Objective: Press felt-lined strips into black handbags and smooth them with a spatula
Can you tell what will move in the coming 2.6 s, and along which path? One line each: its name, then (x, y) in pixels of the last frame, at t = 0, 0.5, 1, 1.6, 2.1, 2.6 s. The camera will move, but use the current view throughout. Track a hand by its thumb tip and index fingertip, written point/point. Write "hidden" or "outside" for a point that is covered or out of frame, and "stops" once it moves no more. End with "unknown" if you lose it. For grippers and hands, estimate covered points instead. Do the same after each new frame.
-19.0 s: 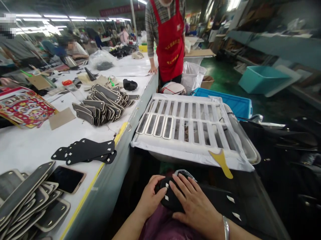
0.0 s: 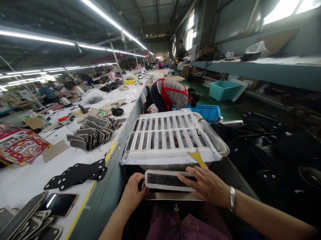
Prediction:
white-edged grey felt strip: (172, 181) (169, 191) (167, 191) (168, 188) (181, 188) (179, 188)
left hand: (147, 185)/(147, 180) (145, 187)/(144, 183) (142, 190)/(142, 176) (148, 190)/(150, 191) (176, 193)/(179, 189) (178, 197)/(190, 192)
right hand: (194, 189)/(180, 176) (190, 200)/(174, 186) (191, 204)/(172, 187) (190, 205)/(172, 185) (202, 174)/(196, 160) (210, 192)/(197, 182)

